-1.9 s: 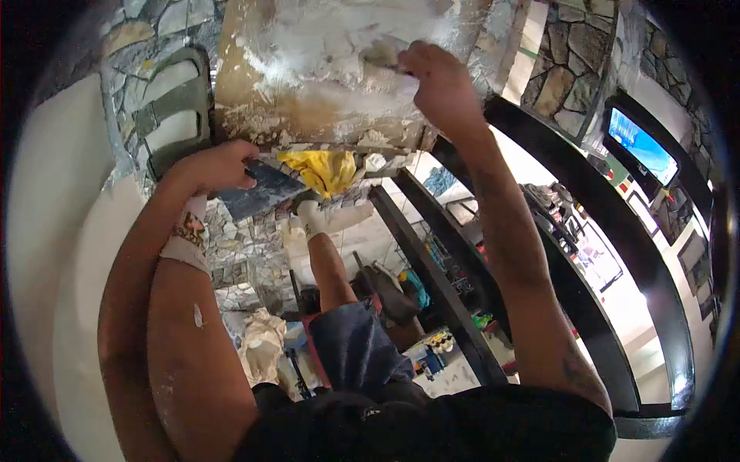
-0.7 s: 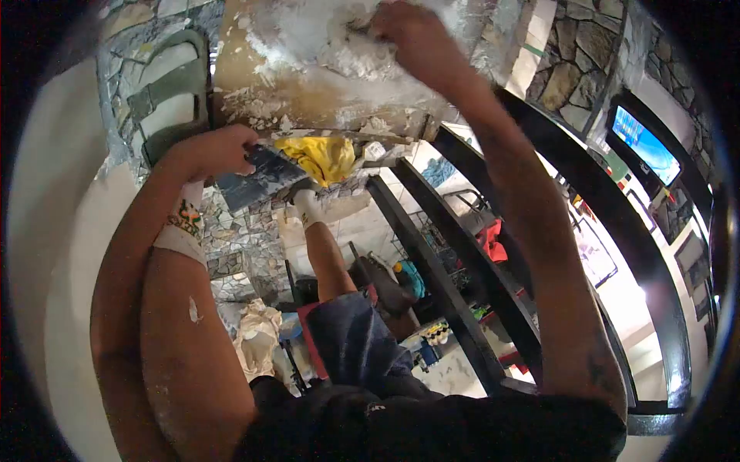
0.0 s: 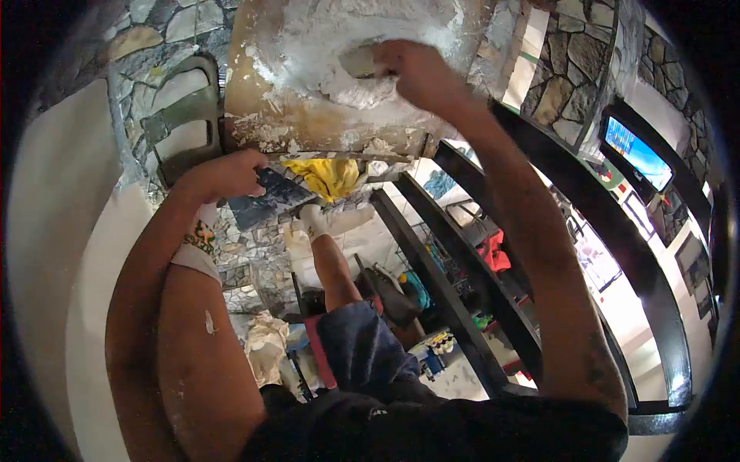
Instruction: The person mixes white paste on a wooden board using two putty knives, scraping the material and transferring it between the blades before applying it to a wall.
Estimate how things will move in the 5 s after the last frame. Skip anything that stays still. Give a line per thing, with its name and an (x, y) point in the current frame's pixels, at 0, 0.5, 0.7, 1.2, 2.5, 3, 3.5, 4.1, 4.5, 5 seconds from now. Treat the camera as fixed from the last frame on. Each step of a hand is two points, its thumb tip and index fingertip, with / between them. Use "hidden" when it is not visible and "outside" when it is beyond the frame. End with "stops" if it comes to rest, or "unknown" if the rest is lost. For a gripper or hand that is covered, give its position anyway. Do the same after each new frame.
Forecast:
large blue steel putty knife: (269, 198) (269, 198) (268, 198) (268, 198) (377, 55) (378, 75) (360, 107) (347, 125) (344, 57) (350, 39)
smaller dark-handled putty knife: (368, 61) (338, 61) (343, 52) (369, 44) (451, 139) (434, 116) (513, 31) (446, 98) (471, 146) (456, 156)
left hand: (258, 197)/(263, 172) (261, 196)/(261, 173) (261, 196)/(263, 171) (260, 197)/(262, 173) (372, 52)/(376, 32) (380, 68)/(384, 56) (358, 79)/(348, 53) (351, 88)/(350, 65) (326, 21)/outside (325, 35)/(327, 14)
right hand: (403, 74)/(376, 57) (375, 69)/(347, 58) (381, 61)/(351, 49) (336, 91)/(333, 89) (440, 203)/(462, 179) (433, 144)/(461, 124) (526, 34)/(514, 13) (480, 80)/(488, 45) (494, 142)/(486, 121) (485, 163)/(481, 151)

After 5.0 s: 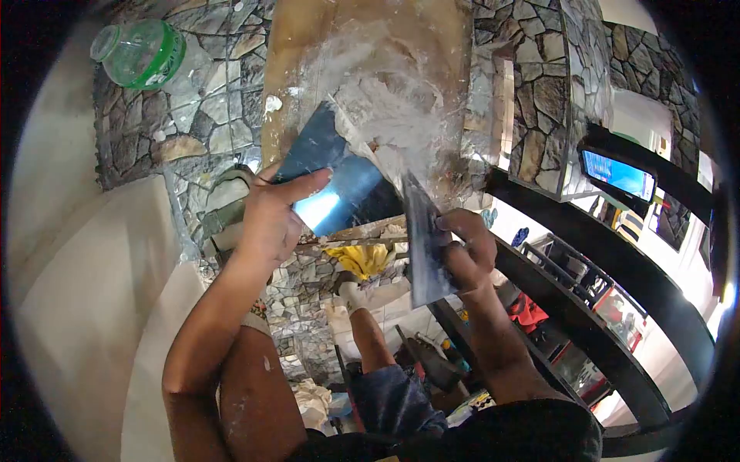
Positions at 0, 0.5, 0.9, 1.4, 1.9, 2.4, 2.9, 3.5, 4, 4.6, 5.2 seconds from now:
large blue steel putty knife: (336, 176) (332, 181) (337, 189) (340, 220) (338, 225) (308, 171) (299, 171) (329, 183) (335, 180) (353, 190) (352, 183)
smaller dark-handled putty knife: (424, 243) (399, 219) (471, 154) (452, 216) (441, 244) (451, 170) (424, 184) (389, 259) (396, 255) (406, 205) (470, 200)
left hand: (319, 177)/(319, 157) (319, 175)/(319, 162) (325, 183)/(324, 164) (323, 184)/(334, 174) (329, 187)/(338, 180) (294, 172)/(278, 144) (274, 154)/(276, 143) (320, 155)/(316, 147) (321, 152)/(318, 147) (350, 184)/(350, 165) (337, 190)/(339, 171)
right hand: (448, 243)/(442, 235) (417, 240)/(418, 228) (467, 175)/(469, 162) (445, 191)/(456, 188) (443, 215)/(453, 216) (456, 196)/(460, 183) (422, 222)/(424, 199) (422, 289)/(401, 260) (425, 287)/(406, 256) (408, 246)/(409, 214) (445, 230)/(466, 219)

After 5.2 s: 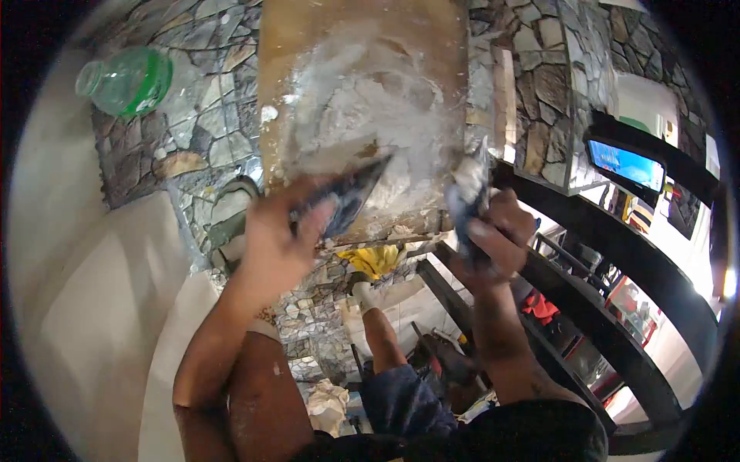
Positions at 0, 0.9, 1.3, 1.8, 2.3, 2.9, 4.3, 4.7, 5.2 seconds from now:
large blue steel putty knife: (345, 194) (330, 277) (322, 289) (318, 287) (317, 283) (313, 286) (316, 283) (323, 278) (343, 184)
smaller dark-handled putty knife: (467, 204) (442, 234) (366, 211) (373, 213) (417, 234) (376, 230) (386, 184) (453, 191) (446, 237)
left hand: (329, 202)/(330, 183) (336, 264)/(333, 250) (333, 279)/(331, 269) (329, 277)/(329, 268) (326, 276)/(328, 265) (327, 277)/(327, 268) (323, 273)/(323, 263) (328, 262)/(330, 253) (319, 175)/(324, 148)
right hand: (443, 237)/(464, 225) (451, 242)/(451, 224) (385, 227)/(372, 208) (401, 229)/(381, 213) (427, 230)/(428, 212) (375, 243)/(376, 243) (425, 203)/(413, 186) (460, 194)/(461, 182) (476, 246)/(478, 249)

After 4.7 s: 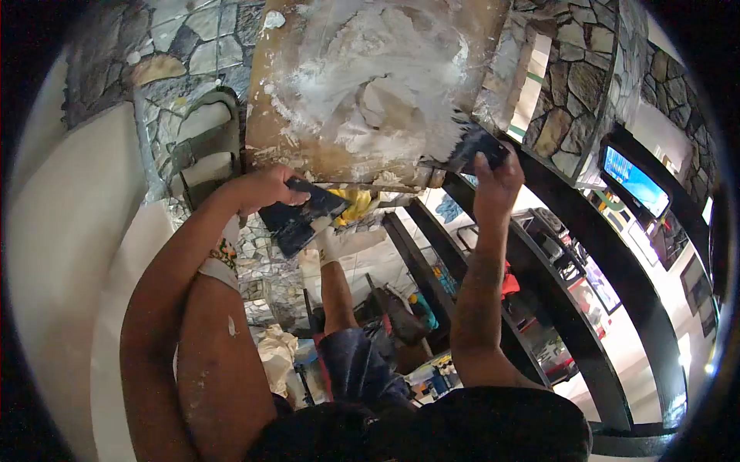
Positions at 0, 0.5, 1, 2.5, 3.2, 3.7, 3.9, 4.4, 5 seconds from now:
large blue steel putty knife: (301, 217) (368, 104) (375, 96) (338, 136) (343, 103) (359, 190) (361, 198) (331, 157) (295, 98)
smaller dark-handled putty knife: (472, 148) (483, 196) (429, 194) (471, 50) (569, 155) (474, 113) (449, 106) (454, 176) (469, 171)
left hand: (310, 200)/(312, 190) (344, 85)/(352, 58) (365, 84)/(374, 63) (335, 99)/(331, 80) (313, 86)/(310, 45) (357, 147)/(351, 127) (364, 153)/(359, 135) (317, 107)/(324, 80) (258, 90)/(259, 53)
right hand: (478, 153)/(482, 141) (512, 214)/(516, 218) (428, 224)/(456, 232) (492, 65)/(487, 53) (551, 117)/(531, 101) (505, 77)/(493, 69) (492, 62)/(489, 51) (485, 136)/(476, 125) (495, 177)/(477, 161)

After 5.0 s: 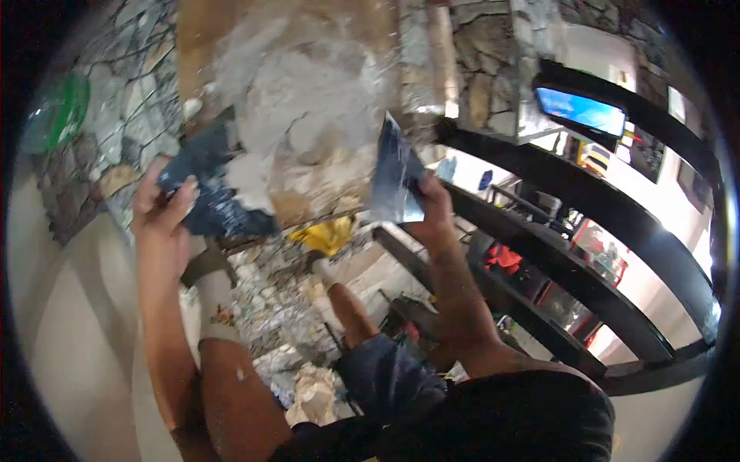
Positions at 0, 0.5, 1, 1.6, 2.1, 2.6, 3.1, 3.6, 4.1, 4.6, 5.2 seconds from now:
large blue steel putty knife: (216, 182) (262, 245) (241, 222) (240, 353) outside outside outside outside outside outside (348, 456)
smaller dark-handled putty knife: (395, 176) (332, 165) (311, 182) (547, 278) (541, 377) (596, 394) (574, 445) outside outside outside (392, 377)
left hand: (186, 189)/(177, 158) (248, 230)/(249, 227) (226, 219)/(231, 209) (193, 398)/(157, 349) outside outside outside outside outside outside outside/(337, 460)
right hand: (420, 172)/(401, 163) (359, 182)/(335, 161) (326, 199)/(306, 189) (531, 300)/(566, 268) (545, 387)/(561, 356) (590, 401)/(611, 380) (567, 441)/(582, 438) outside outside outside (391, 379)/(379, 368)

